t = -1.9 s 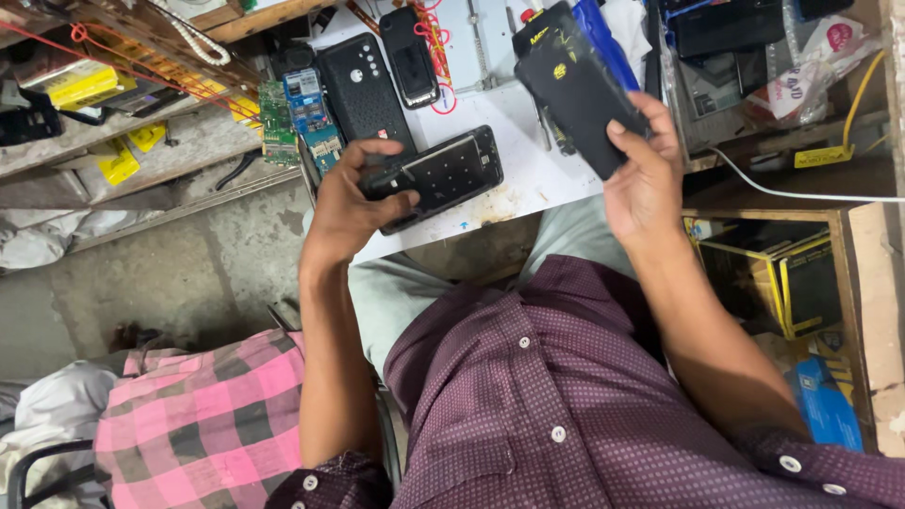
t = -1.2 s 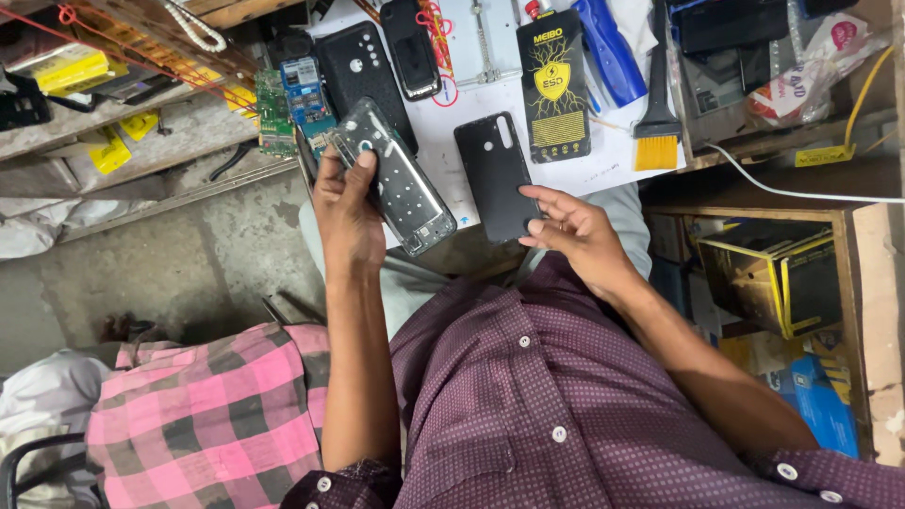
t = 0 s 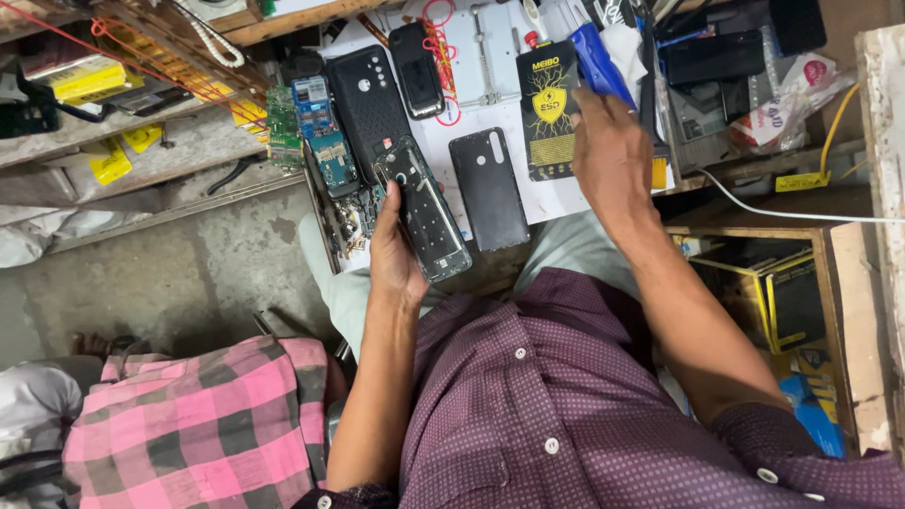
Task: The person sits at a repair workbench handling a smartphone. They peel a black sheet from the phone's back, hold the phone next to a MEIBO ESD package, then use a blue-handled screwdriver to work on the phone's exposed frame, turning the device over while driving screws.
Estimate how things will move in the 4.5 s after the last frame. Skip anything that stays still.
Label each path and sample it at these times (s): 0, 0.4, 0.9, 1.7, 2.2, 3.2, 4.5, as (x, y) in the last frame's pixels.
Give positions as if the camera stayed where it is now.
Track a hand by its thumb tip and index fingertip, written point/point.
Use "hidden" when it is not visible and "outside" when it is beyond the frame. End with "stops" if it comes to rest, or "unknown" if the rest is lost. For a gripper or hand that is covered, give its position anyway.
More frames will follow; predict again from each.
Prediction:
smartphone with exposed inner frame: (423, 209) (429, 210) (443, 211) (464, 206) (461, 211) (460, 188) (473, 176)
blue-handled screwdriver: (590, 47) (590, 47) (590, 47) (590, 47) (601, 44) (620, 40) (562, 201)
left hand: (388, 185)/(420, 179) (397, 186)/(422, 178) (437, 200)/(431, 175) (458, 195)/(454, 172) (455, 200)/(448, 175) (463, 188)/(453, 151) (472, 171)/(451, 137)
right hand: (586, 120)/(582, 89) (561, 129)/(579, 85) (574, 125)/(587, 104) outside outside (633, 59)/(629, 40) (558, 210)/(552, 192)

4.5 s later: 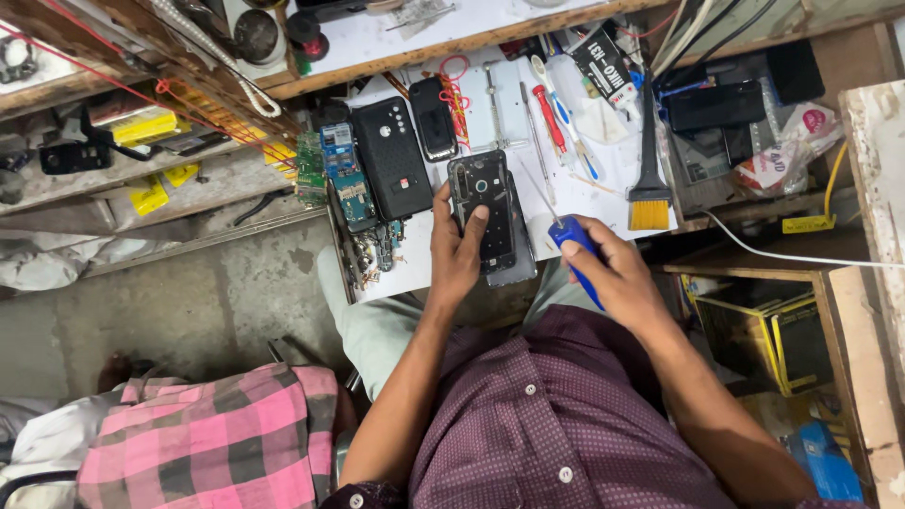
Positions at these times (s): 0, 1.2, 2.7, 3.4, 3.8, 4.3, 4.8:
blue-handled screwdriver: (570, 238) (538, 232) (542, 230) stops
right hand: (566, 246)/(560, 229) (526, 240)/(542, 215) (533, 240)/(548, 214) (532, 240)/(544, 218) (536, 239)/(549, 217) stops

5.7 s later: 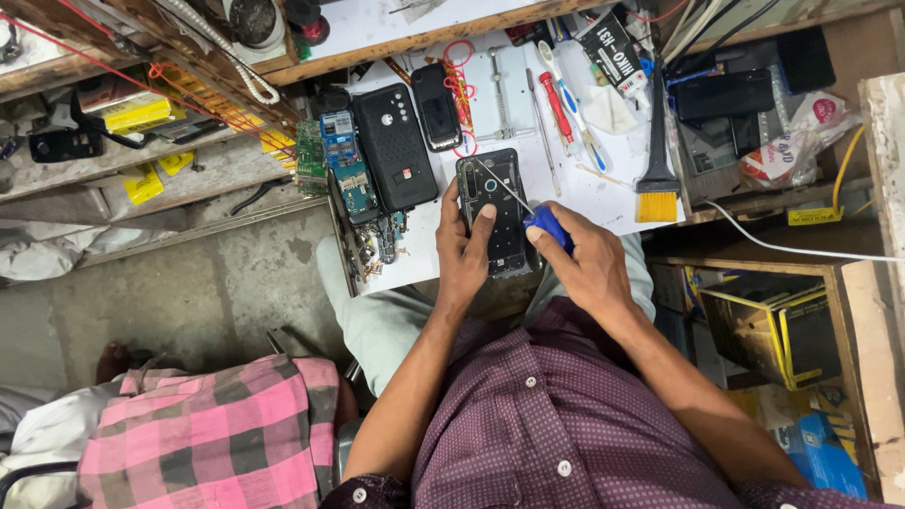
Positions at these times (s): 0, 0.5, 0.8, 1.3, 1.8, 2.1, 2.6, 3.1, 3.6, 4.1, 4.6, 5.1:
smartphone with exposed inner frame: (493, 212) (494, 215) (496, 216) (497, 215) (500, 215) (506, 218) (485, 237) (467, 253) (469, 251) (471, 250) (471, 256) (470, 258)
blue-handled screwdriver: (542, 221) (545, 216) (549, 213) (553, 214) (559, 211) (572, 201) (603, 214) (580, 237) (576, 233) (575, 233) (572, 236) (570, 239)
left hand: (489, 207)/(470, 173) (491, 210)/(474, 174) (493, 211)/(477, 174) (495, 210)/(477, 173) (497, 211)/(479, 173) (503, 215)/(487, 175) (487, 236)/(488, 200) (478, 244)/(489, 207) (481, 243)/(495, 206) (481, 240)/(495, 203) (483, 226)/(485, 226) (482, 226)/(485, 229)
right hand: (534, 234)/(544, 208) (536, 231)/(550, 204) (539, 227)/(554, 196) (542, 229)/(556, 197) (550, 230)/(565, 195) (559, 219)/(577, 180) (593, 235)/(607, 196) (568, 252)/(584, 219) (566, 249)/(581, 219) stops

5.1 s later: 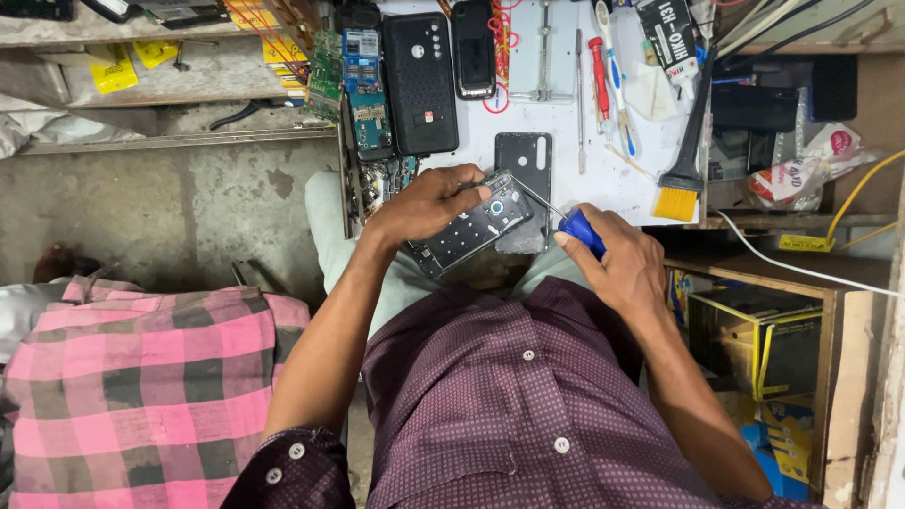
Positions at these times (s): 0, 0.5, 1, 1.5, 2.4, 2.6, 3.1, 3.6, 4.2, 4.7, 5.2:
smartphone with exposed inner frame: (468, 225) (468, 224) (468, 226) (470, 224) (471, 227) (472, 226) (472, 226) (473, 226) (491, 192) (495, 195) (502, 203)
blue-handled screwdriver: (573, 223) (576, 223) (575, 224) (580, 220) (585, 214) (595, 212) (589, 214) (589, 211) (579, 217) (549, 225) (540, 228)
left hand: (488, 194)/(488, 198) (489, 195)/(488, 199) (490, 196)/(486, 197) (491, 195)/(487, 190) (495, 197)/(491, 195) (495, 198)/(487, 199) (496, 198)/(488, 197) (497, 197)/(489, 194) (459, 172)/(467, 156) (471, 189)/(471, 171) (479, 201)/(469, 177)
right hand: (562, 236)/(583, 207) (562, 234)/(583, 205) (560, 237)/(581, 207) (564, 235)/(587, 203) (569, 232)/(590, 197) (578, 228)/(598, 193) (573, 233)/(593, 193) (576, 230)/(597, 191) (566, 228)/(573, 207) (532, 234)/(548, 209) (525, 235)/(542, 212)

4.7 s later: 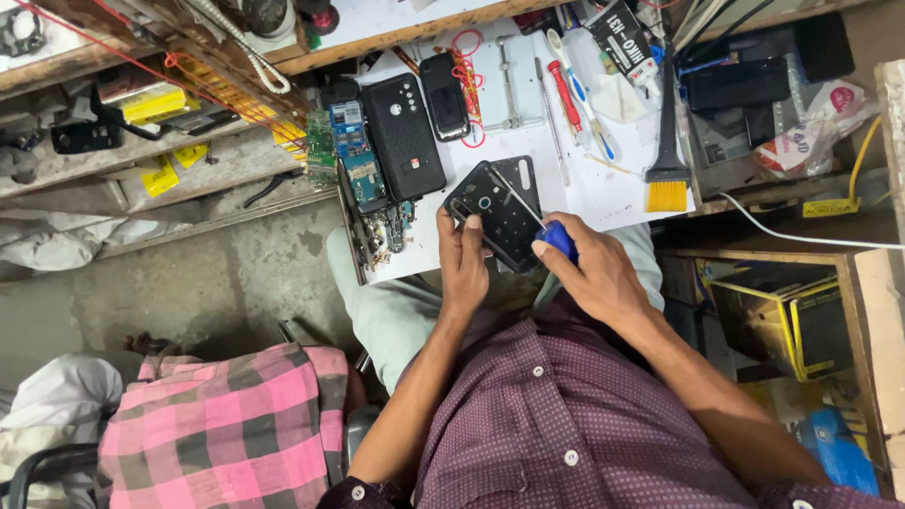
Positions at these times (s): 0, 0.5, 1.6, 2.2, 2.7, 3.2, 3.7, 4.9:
smartphone with exposed inner frame: (498, 216) (506, 223) (402, 156) (457, 207) (503, 221) (468, 179) (429, 167) (432, 176)
black phone back cover: (523, 189) (523, 189) (499, 214) (501, 193) stops
blue-handled screwdriver: (553, 236) (545, 241) (539, 259) (580, 203) (600, 183) (553, 219) (565, 248) (558, 259)
left hand: (473, 216)/(471, 199) (484, 225)/(471, 204) (367, 171)/(344, 153) (435, 184)/(438, 157) (464, 201)/(481, 169) (495, 190)/(478, 182) (463, 182)/(422, 153) (478, 202)/(430, 167)
right hand: (538, 248)/(550, 221) (530, 250)/(545, 225) (529, 278)/(532, 238) (544, 221)/(559, 191) (558, 198)/(580, 167) (512, 222)/(537, 201) (555, 252)/(545, 223) (550, 270)/(548, 243)

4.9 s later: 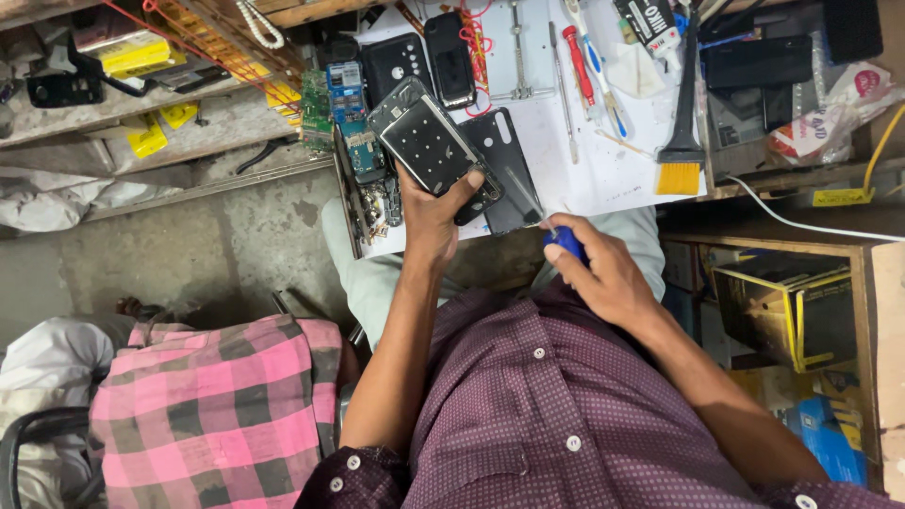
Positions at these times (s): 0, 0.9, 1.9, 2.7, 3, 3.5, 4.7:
smartphone with exposed inner frame: (433, 148) (445, 154) (445, 156) (438, 157) (455, 161) (460, 157) (469, 140)
blue-handled screwdriver: (560, 240) (547, 244) (552, 250) (564, 250) (562, 258) (565, 259) (576, 248)
left hand: (480, 178)/(432, 139) (485, 189)/(452, 144) (483, 193)/(447, 139) (473, 197)/(442, 142) (478, 199)/(461, 133) (472, 202)/(452, 119) (480, 192)/(456, 93)
right hand: (550, 251)/(550, 224) (536, 256)/(535, 228) (543, 262)/(538, 239) (554, 260)/(551, 234) (553, 275)/(548, 244) (556, 274)/(554, 242) (566, 267)/(559, 235)

